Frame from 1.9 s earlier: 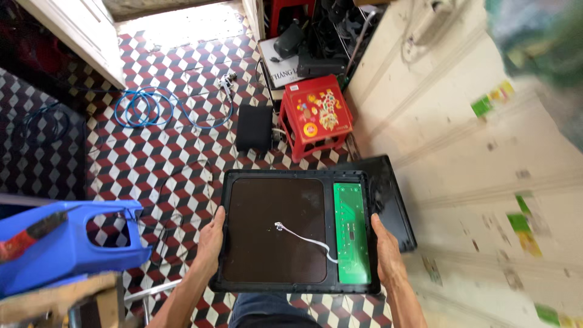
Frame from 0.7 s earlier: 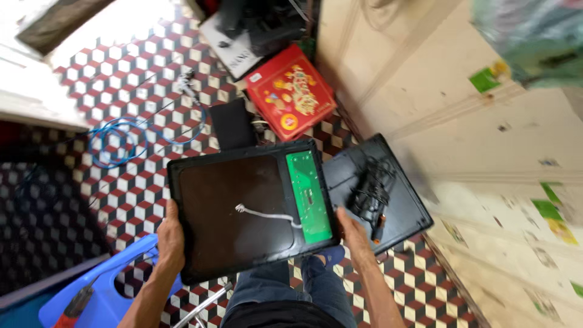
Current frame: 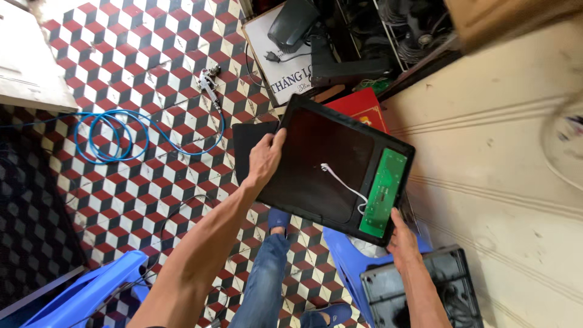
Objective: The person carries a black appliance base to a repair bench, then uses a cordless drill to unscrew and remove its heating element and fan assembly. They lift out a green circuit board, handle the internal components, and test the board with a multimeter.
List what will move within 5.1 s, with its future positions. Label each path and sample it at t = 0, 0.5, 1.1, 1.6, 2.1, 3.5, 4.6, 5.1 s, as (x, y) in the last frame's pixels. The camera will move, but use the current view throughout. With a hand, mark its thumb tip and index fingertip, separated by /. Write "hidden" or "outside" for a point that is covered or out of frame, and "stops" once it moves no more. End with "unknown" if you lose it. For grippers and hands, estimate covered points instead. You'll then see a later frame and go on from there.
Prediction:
black cooktop cover with green circuit board: (335, 169) (357, 148) (355, 145) (355, 145) hidden hidden hidden hidden
left hand: (282, 128)/(277, 144) (349, 93)/(346, 84) (293, 155)/(279, 136) outside outside outside outside outside
right hand: (393, 210)/(381, 214) (364, 206)/(354, 209) (351, 237)/(361, 232) outside/(340, 314) outside outside outside outside

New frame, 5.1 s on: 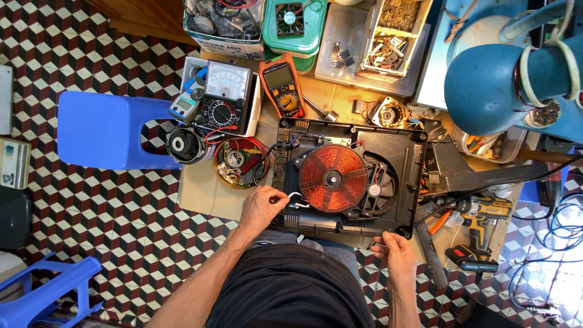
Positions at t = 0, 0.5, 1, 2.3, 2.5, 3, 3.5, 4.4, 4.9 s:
black power plug with cord: outside outside outside outside outside outside (580, 46) outside outside
left hand: (287, 200)/(284, 200) (287, 203)/(283, 202) (288, 204)/(284, 202) (290, 200)/(286, 197) (293, 199)/(288, 196) (518, 154)/(531, 130) (542, 71)/(551, 36) (539, 70)/(552, 34) outside
right hand: (388, 234)/(383, 233) (386, 236)/(381, 235) (386, 240)/(381, 240) (390, 252)/(373, 255) (435, 245)/(426, 238) outside outside outside outside

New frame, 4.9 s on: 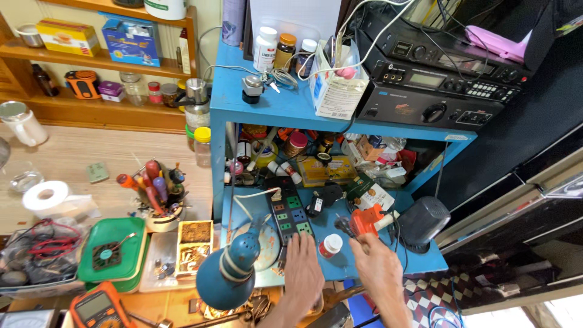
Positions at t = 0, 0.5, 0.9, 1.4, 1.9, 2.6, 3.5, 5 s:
black power plug with cord: (344, 224) (367, 274) (347, 251) (310, 227) (311, 227) (308, 229) (305, 228) outside
left hand: (315, 262)/(307, 237) outside outside (294, 272)/(293, 245) (293, 262)/(292, 239) (298, 261)/(294, 238) (300, 258)/(293, 231) (313, 297)/(312, 266)
right hand: (352, 240)/(358, 241) (377, 301)/(384, 288) (358, 259)/(362, 250) (315, 223)/(320, 222) (315, 224)/(318, 223) (309, 221)/(312, 221) (309, 221)/(311, 224) outside

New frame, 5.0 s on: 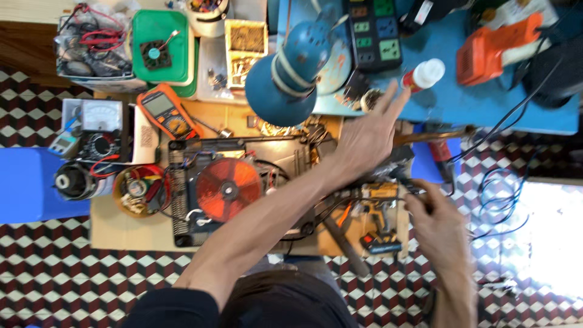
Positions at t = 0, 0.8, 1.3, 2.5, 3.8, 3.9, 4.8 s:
black power plug with cord: (410, 186) (323, 246) (323, 246) (389, 254) hidden hidden hidden
yellow and black cordless drill: (380, 204) (380, 204) (380, 204) (380, 204) (380, 204) (380, 204) (396, 224)
left hand: (386, 130)/(397, 93) (187, 222)/(187, 203) (197, 204)/(198, 188) (266, 244)/(270, 232) (285, 244)/(286, 232) (281, 244)/(282, 232) (271, 239)/(271, 226)
right hand: (408, 196)/(414, 181) (342, 244)/(358, 233) (321, 271)/(339, 261) (379, 258)/(380, 263) (435, 171)/(435, 161) (395, 193)/(394, 190) (385, 244)/(404, 232)

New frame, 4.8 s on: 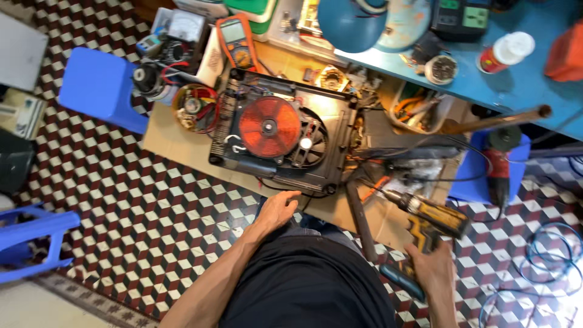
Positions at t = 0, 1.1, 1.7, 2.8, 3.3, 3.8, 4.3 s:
yellow and black cordless drill: (428, 228) (300, 220) (295, 206) (285, 198) (284, 185) (285, 187) (304, 175)
left hand: (295, 202)/(298, 191) (244, 139)/(250, 131) (249, 150)/(261, 130) (252, 154)/(265, 134) (255, 154)/(265, 133) (293, 184)/(294, 179) (297, 184)/(293, 179)
right hand: (409, 247)/(433, 243) (301, 232)/(314, 226) (291, 222)/(305, 218) (286, 218)/(305, 216) (283, 208)/(300, 206) (280, 206)/(300, 205) (297, 201)/(320, 197)

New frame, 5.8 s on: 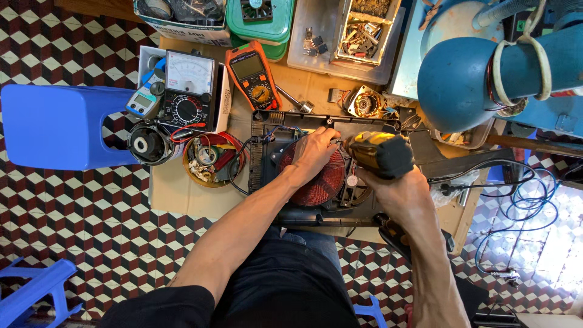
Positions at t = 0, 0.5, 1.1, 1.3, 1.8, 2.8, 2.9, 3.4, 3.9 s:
yellow and black cordless drill: (383, 159) (386, 158) (389, 170) (419, 208) (428, 262) (406, 260) (403, 258) (377, 256) (396, 259)
left hand: (337, 146)/(337, 136) (340, 145)/(340, 140) (335, 145)/(337, 142) (338, 145)/(335, 142) (338, 148)/(330, 146) (335, 144)/(328, 143) (333, 147)/(327, 142) (344, 148)/(340, 143) (328, 147)/(332, 136)
right hand: (360, 171)/(366, 156) (358, 170)/(366, 156) (363, 179)/(376, 171) (387, 212)/(394, 205) (397, 258)/(403, 251) (380, 256)/(384, 251) (377, 255)/(380, 250) (357, 258)/(360, 250) (370, 256)/(391, 243)

